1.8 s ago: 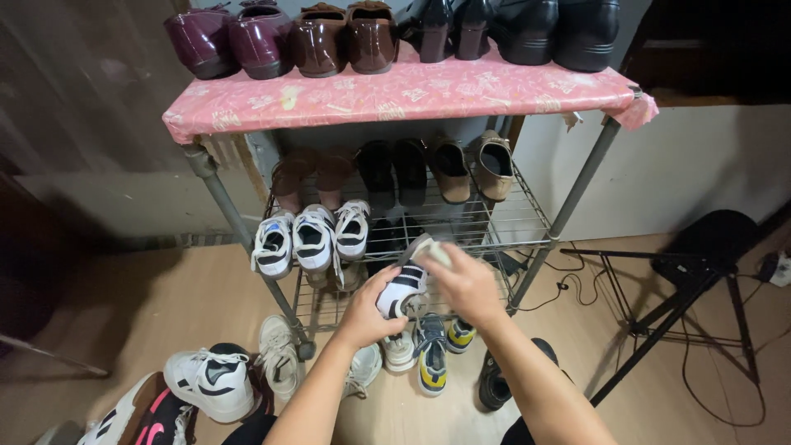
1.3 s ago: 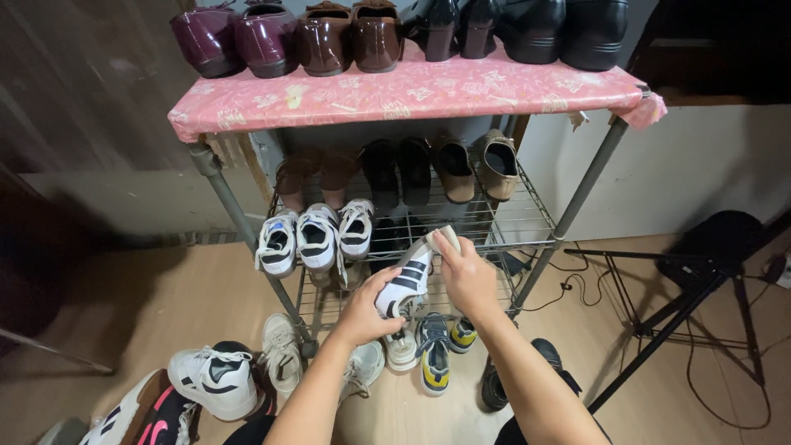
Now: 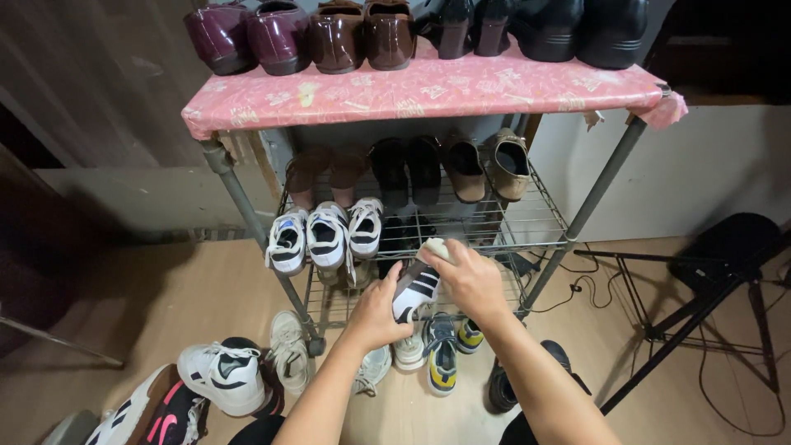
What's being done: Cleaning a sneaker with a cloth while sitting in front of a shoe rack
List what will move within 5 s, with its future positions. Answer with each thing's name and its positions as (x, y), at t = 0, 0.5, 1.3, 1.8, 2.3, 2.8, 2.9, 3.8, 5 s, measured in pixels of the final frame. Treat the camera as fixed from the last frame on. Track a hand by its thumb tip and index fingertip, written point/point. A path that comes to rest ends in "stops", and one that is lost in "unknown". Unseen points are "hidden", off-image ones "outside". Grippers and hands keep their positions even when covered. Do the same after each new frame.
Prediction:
white sneaker with black stripes: (415, 288) (407, 286) (400, 274) (408, 270) (401, 270) (402, 273) (401, 274) (344, 303) (384, 298)
off-white cleaning cloth: (435, 251) (431, 252) (436, 241) (443, 242) (445, 247) (434, 254) (439, 251) (376, 281) (444, 272)
left hand: (407, 328)/(398, 263) (402, 323)/(396, 269) (374, 293)/(374, 266) (379, 287)/(385, 264) (373, 290)/(378, 265) (377, 290)/(385, 266) (375, 291)/(383, 268) (320, 324)/(327, 297) (371, 321)/(376, 310)
right hand: (441, 268)/(424, 254) (434, 272)/(420, 256) (438, 256)/(422, 240) (446, 260)/(434, 242) (452, 262)/(436, 251) (444, 270)/(423, 258) (442, 265)/(427, 254) (383, 301)/(366, 290) (445, 300)/(433, 271)

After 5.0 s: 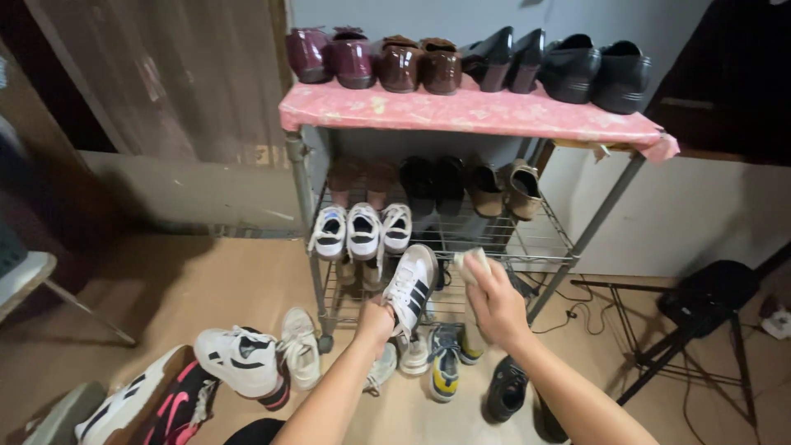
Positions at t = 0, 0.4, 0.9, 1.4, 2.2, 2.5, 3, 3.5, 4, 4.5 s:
white sneaker with black stripes: (409, 289) (433, 279) (443, 273) (433, 260) (443, 266) (452, 272) (446, 270) (448, 274) (445, 272) (451, 278)
off-white cleaning cloth: (472, 265) (467, 259) (491, 261) (484, 257) (494, 263) (495, 265) (484, 275) (489, 270) (494, 264) (487, 266)
left hand: (396, 309)/(401, 300) (424, 288)/(422, 270) (424, 294)/(427, 268) (415, 282)/(418, 255) (422, 288)/(428, 259) (430, 293)/(436, 265) (426, 293)/(429, 265) (427, 294)/(433, 269) (421, 292)/(431, 261) (428, 296)/(441, 268)
right hand: (470, 289)/(463, 262) (463, 288)/(453, 260) (484, 280)/(484, 250) (479, 280)/(477, 249) (488, 283)/(483, 261) (487, 285)/(486, 261) (487, 299)/(477, 273) (482, 295)/(476, 267) (492, 293)/(483, 267) (491, 289)/(475, 271)

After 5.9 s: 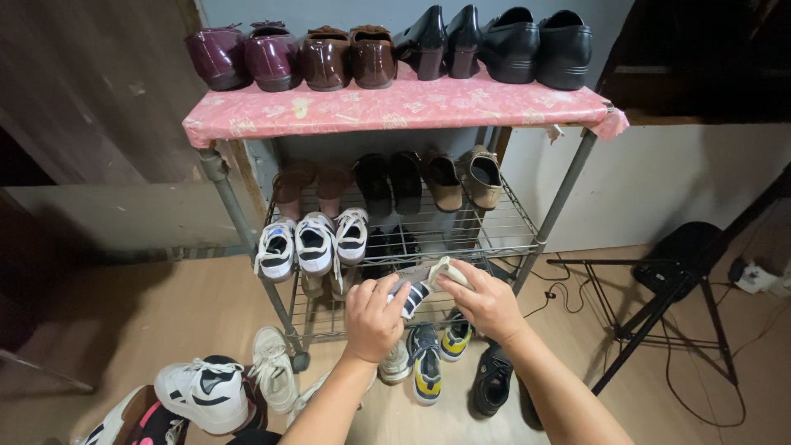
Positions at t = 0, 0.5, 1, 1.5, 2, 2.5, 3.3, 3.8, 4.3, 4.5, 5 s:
white sneaker with black stripes: (413, 290) (407, 292) (413, 289) (415, 288) (399, 279) (383, 267) (380, 269) (365, 274) (362, 272) (368, 274) (392, 286)
off-white cleaning cloth: (445, 272) (474, 256) (463, 265) (450, 274) (429, 290) (416, 307) (433, 280) (405, 298) (415, 309) (431, 289) (427, 292)
left hand: (393, 302)/(409, 285) (376, 306)/(397, 284) (388, 303)/(399, 283) (404, 309)/(397, 281) (397, 298)/(394, 277) (382, 293)/(377, 275) (381, 297)/(387, 290) (389, 294)/(391, 287) (388, 290)/(392, 284) (390, 292)/(394, 286) (412, 310)/(417, 306)
right hand: (452, 294)/(438, 282) (473, 274)/(465, 254) (458, 284)/(460, 256) (439, 298)/(450, 265) (423, 319)/(429, 281) (411, 338)/(416, 301) (436, 303)/(428, 276) (421, 327)/(399, 307) (431, 338)/(409, 314) (441, 316)/(426, 292) (428, 321)/(418, 304)

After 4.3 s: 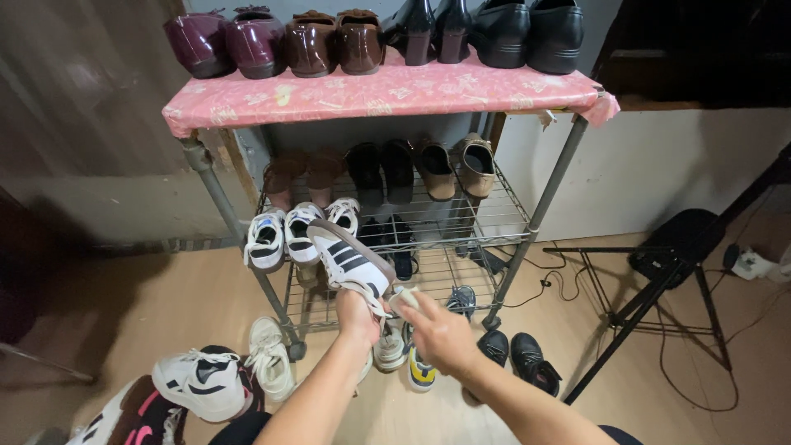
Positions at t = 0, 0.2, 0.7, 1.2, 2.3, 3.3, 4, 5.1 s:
white sneaker with black stripes: (352, 262) (357, 263) (382, 275) (376, 275) (372, 271) (372, 261) (365, 269) (390, 270)
off-white cleaning cloth: (404, 298) (419, 278) (414, 281) (410, 281) (409, 298) (416, 276) (414, 289) (422, 302)
left hand: (378, 280)/(382, 273) (380, 281)/(384, 276) (402, 299)/(408, 295) (404, 294)/(410, 291) (394, 286)/(402, 288) (389, 284)/(393, 284) (392, 290)/(397, 286) (400, 301)/(400, 307)
right hand: (420, 327)/(399, 303) (429, 305)/(414, 282) (415, 310)/(405, 293) (415, 315)/(405, 296) (413, 321)/(396, 308) (428, 307)/(409, 285) (431, 318)/(412, 304) (441, 331)/(416, 317)

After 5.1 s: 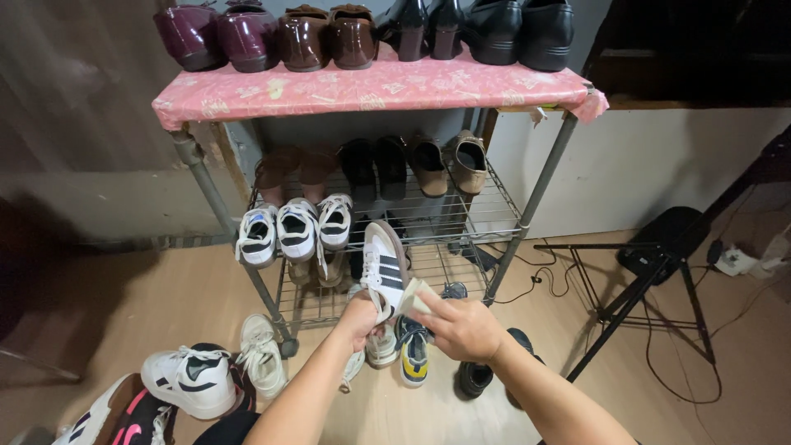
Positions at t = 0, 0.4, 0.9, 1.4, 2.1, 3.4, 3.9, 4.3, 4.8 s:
white sneaker with black stripes: (384, 267) (375, 287) (389, 290) (389, 307) (388, 286) (396, 292) (386, 296) (381, 289) (370, 276)
off-white cleaning cloth: (417, 298) (477, 261) (428, 258) (397, 272) (427, 267) (424, 266) (402, 274) (394, 277) (390, 299)
left hand: (394, 298)/(394, 303) (349, 275)/(348, 251) (380, 281)/(382, 261) (375, 278)/(379, 269) (374, 273)/(374, 260) (386, 287)/(391, 284) (371, 287)/(382, 268) (366, 285)/(373, 253) (349, 279)/(358, 251)
right hand: (436, 327)/(411, 313) (484, 284)/(478, 245) (433, 283)/(425, 249) (412, 307)/(394, 278) (441, 302)/(423, 270) (438, 298)/(419, 271) (410, 308)/(391, 283) (408, 316)/(383, 292) (402, 337)/(377, 316)

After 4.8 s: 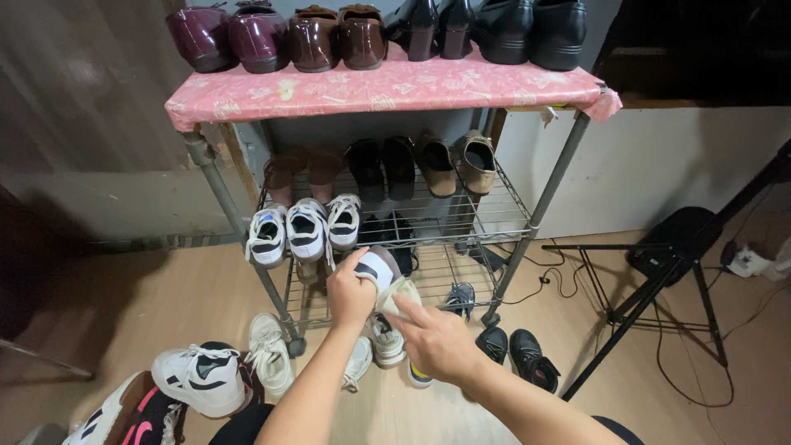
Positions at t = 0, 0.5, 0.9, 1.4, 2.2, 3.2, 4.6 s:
white sneaker with black stripes: (378, 274) (394, 295) (391, 294) (387, 287) (384, 290) (389, 289) (391, 296)
off-white cleaning cloth: (399, 298) (415, 277) (406, 285) (407, 296) (403, 300) (420, 282) (406, 269)
left hand: (358, 277)/(366, 249) (373, 273)/(379, 253) (370, 282)/(372, 257) (368, 279)/(373, 257) (364, 281)/(368, 257) (373, 276)/(381, 256) (369, 275)/(378, 254)
right hand: (411, 336)/(386, 314) (428, 310)/(415, 274) (416, 323)/(397, 282) (420, 330)/(397, 299) (419, 331)/(393, 307) (439, 308)/(415, 283) (423, 311)/(403, 274)

